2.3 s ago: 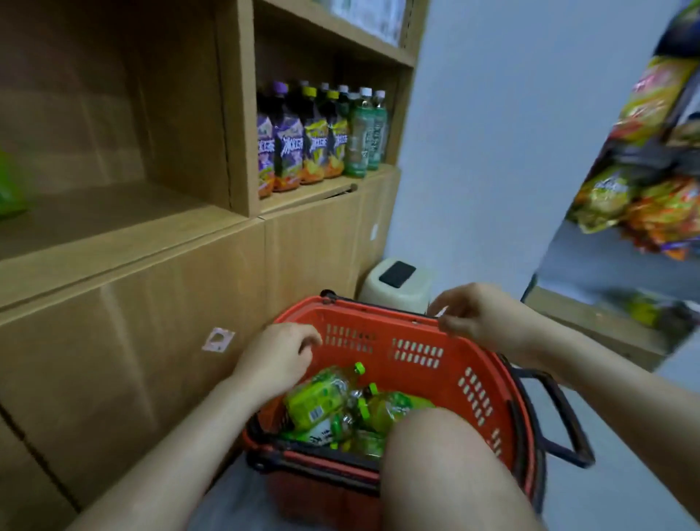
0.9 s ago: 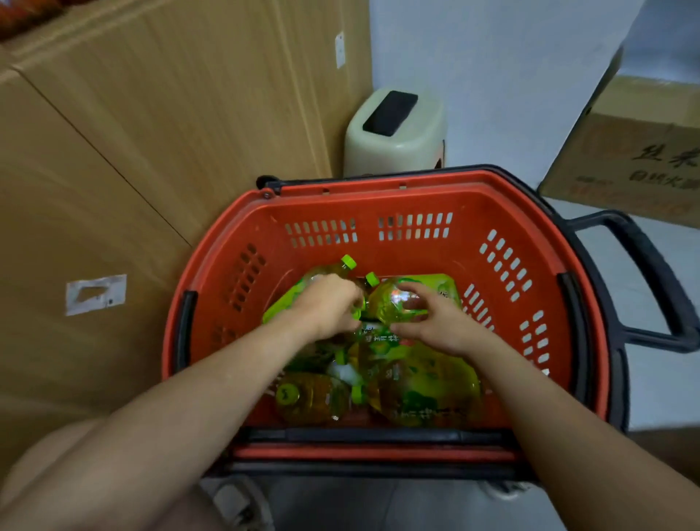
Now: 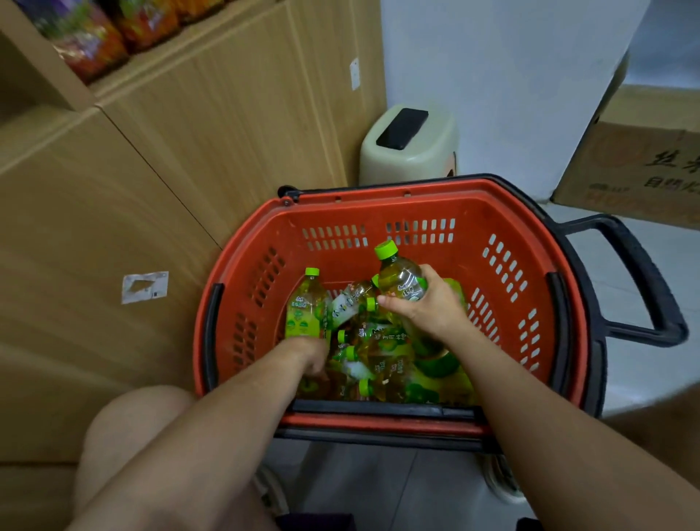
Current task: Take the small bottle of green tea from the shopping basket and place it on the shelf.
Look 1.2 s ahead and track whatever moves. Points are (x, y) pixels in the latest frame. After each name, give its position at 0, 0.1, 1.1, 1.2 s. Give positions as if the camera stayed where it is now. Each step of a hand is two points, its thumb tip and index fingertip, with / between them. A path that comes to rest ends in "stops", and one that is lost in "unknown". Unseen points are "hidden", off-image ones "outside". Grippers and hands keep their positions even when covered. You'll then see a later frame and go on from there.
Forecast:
small green tea bottle with white-green label: (416, 307) (416, 306) (378, 329) (352, 315)
large green plum tea bottle: (313, 381) (311, 381) (312, 351) (281, 329)
left hand: (319, 377)/(313, 360) (317, 378)/(312, 364) (299, 327)/(290, 314) (271, 292)/(262, 288)
right hand: (375, 297)/(413, 261) (377, 297)/(411, 263) (325, 339)/(350, 273) (298, 323)/(320, 261)

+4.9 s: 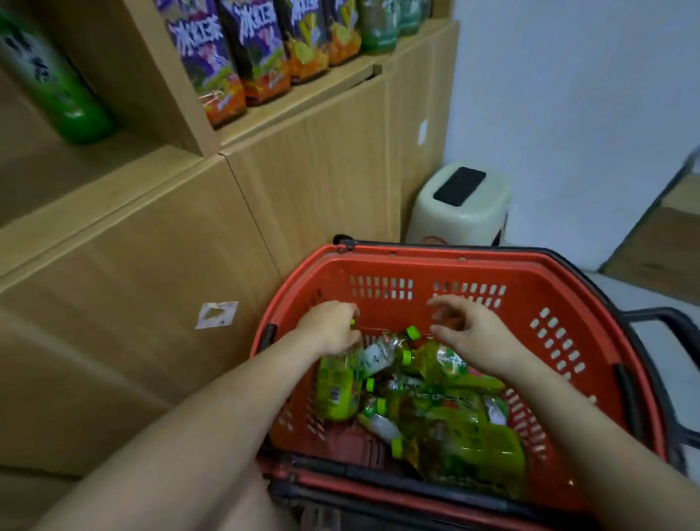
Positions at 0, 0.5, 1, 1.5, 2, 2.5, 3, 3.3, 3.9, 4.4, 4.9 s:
large green plum tea bottle: (338, 381) (358, 372) (357, 406) (370, 410) (369, 409) (224, 246) outside outside outside stops
large green plum tea bottle: (451, 365) (472, 357) (464, 347) (470, 344) (472, 346) (410, 281) (59, 98) (58, 99) (68, 90) stops
left hand: (359, 328)/(355, 314) (376, 349)/(364, 310) (379, 381)/(370, 338) (389, 373)/(372, 335) (382, 384)/(372, 368) (178, 126)/(160, 121) outside outside unknown
right hand: (429, 330)/(423, 304) (455, 384)/(451, 328) (458, 371)/(470, 314) (455, 355)/(476, 297) (448, 341)/(484, 298) (357, 277)/(415, 198) outside outside/(80, 5) outside outside outside

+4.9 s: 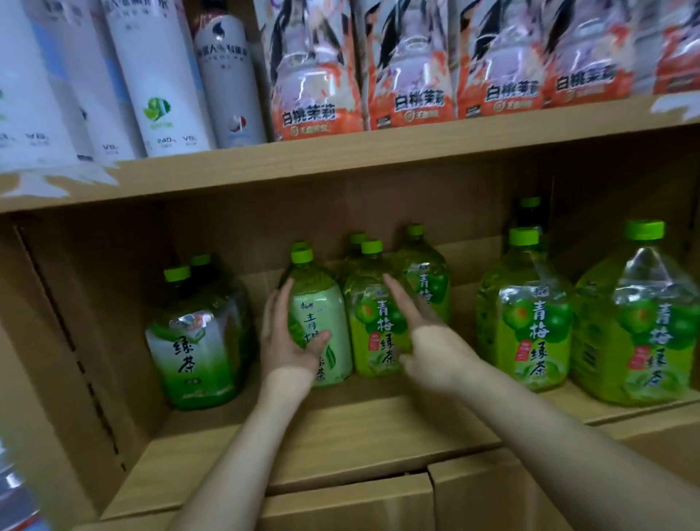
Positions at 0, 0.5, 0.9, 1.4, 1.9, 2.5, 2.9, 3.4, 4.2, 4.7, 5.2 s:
large green plum tea bottle: (525, 315) (535, 317) (464, 306) (449, 296) (447, 300) (447, 300) (447, 300) (447, 300) hidden hidden hidden
large green plum tea bottle: (639, 321) (625, 319) (610, 319) (544, 336) (430, 369) (317, 368) (306, 361) (312, 383) hidden hidden hidden
left hand: (327, 331)/(293, 277) (573, 328)/(556, 239) (486, 311)/(480, 248) (454, 303)/(464, 250) (444, 370)/(388, 298) (345, 396)/(294, 320) (330, 393)/(284, 315) (536, 482)/(580, 459) outside outside outside
right hand: (404, 350)/(385, 266) (569, 334)/(612, 243) (575, 338)/(642, 245) (506, 361)/(572, 261) (443, 400)/(469, 310) (361, 422)/(354, 338) (357, 436)/(347, 352) outside unknown

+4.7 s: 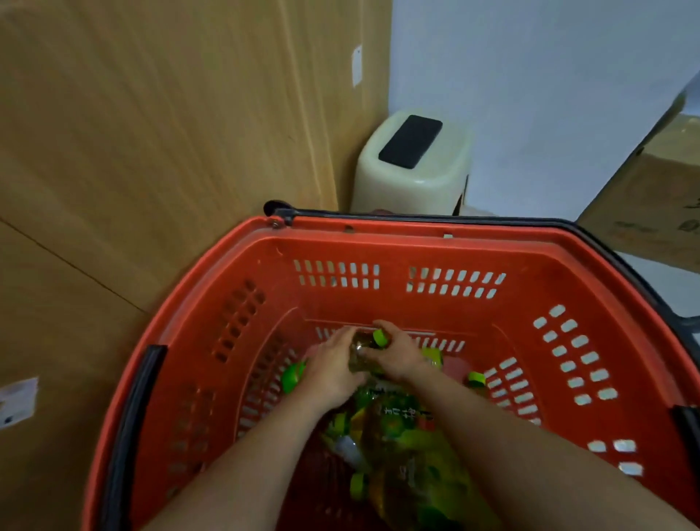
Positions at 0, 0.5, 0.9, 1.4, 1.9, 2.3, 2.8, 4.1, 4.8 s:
small green tea bottle with white-green label: (337, 357) (334, 332) (350, 344) (349, 345) (348, 349) (332, 364) (353, 456) (510, 375) hidden
small slim green plum tea bottle: (427, 359) (427, 359) (385, 362) (396, 361) (385, 354) (402, 336) hidden hidden hidden
left hand: (368, 374)/(356, 324) (359, 330)/(344, 298) (378, 349)/(371, 310) (373, 346)/(365, 308) (378, 347)/(368, 303) (361, 359)/(347, 315) (384, 442)/(354, 386) (386, 361)/(406, 316) unknown
right hand: (361, 352)/(374, 324) (391, 343)/(389, 336) (380, 376)/(398, 352) (407, 350)/(436, 358) (379, 372)/(403, 343) (401, 336)/(419, 299) (358, 435)/(368, 383) (469, 390)/(510, 347) unknown

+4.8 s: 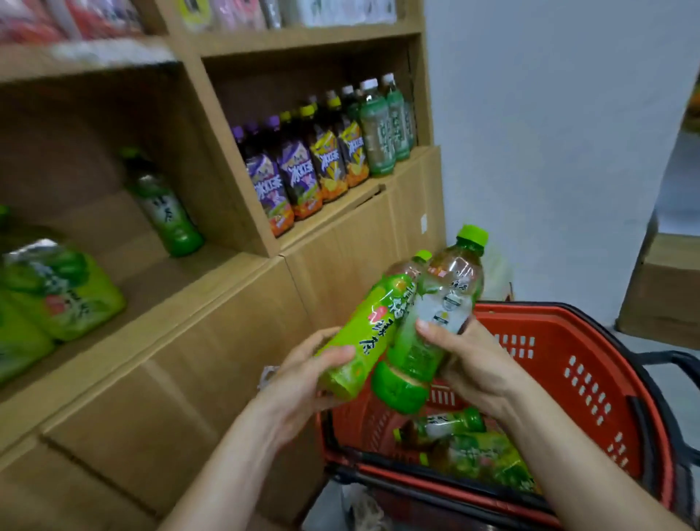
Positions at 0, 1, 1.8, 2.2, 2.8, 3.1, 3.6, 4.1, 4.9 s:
small green tea bottle with white-green label: (433, 320) (186, 230) (203, 223) (196, 222) (197, 209) (197, 209) (179, 208) stops
small slim green plum tea bottle: (374, 326) (143, 267) (151, 246) (148, 234) (129, 223) stops
left hand: (365, 362)/(360, 334) (138, 271)/(113, 262) (147, 260)/(120, 259) (148, 250)/(113, 233) (139, 242)/(120, 223) (203, 222)/(185, 213) (192, 218)/(169, 220) (190, 222)/(179, 203) (479, 373)/(484, 370)
right hand: (414, 332)/(400, 305) (139, 256)/(171, 204) (186, 263)/(216, 215) (194, 258)/(210, 220) (195, 239)/(206, 224) (201, 245)/(207, 225) (213, 236)/(217, 223) (265, 253)/(255, 245) (566, 389)/(557, 376)

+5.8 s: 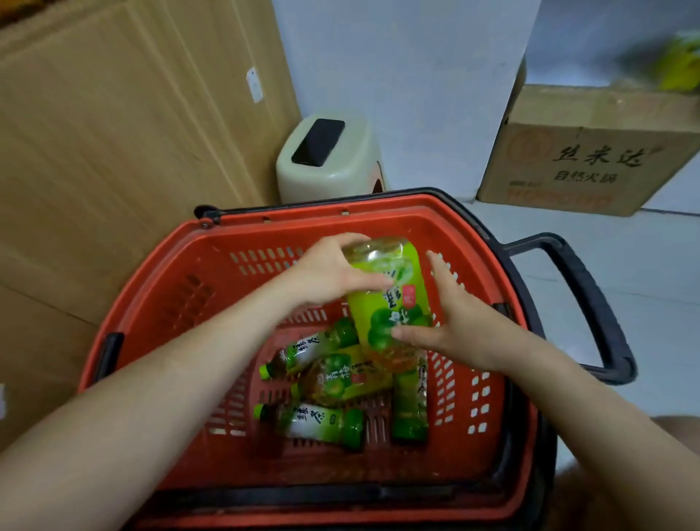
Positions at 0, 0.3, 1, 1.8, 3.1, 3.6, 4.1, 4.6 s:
large green plum tea bottle: (388, 301) (363, 282) (409, 349) (314, 334) hidden hidden hidden hidden
large green plum tea bottle: (345, 376) (345, 376) (361, 371) (114, 351) hidden hidden hidden hidden
left hand: (401, 285)/(383, 247) (328, 251)/(339, 259) (371, 399)/(372, 333) (169, 395)/(99, 226) unknown
right hand: (389, 334)/(421, 246) (361, 316)/(383, 248) (400, 370)/(405, 307) (328, 372)/(326, 268) unknown

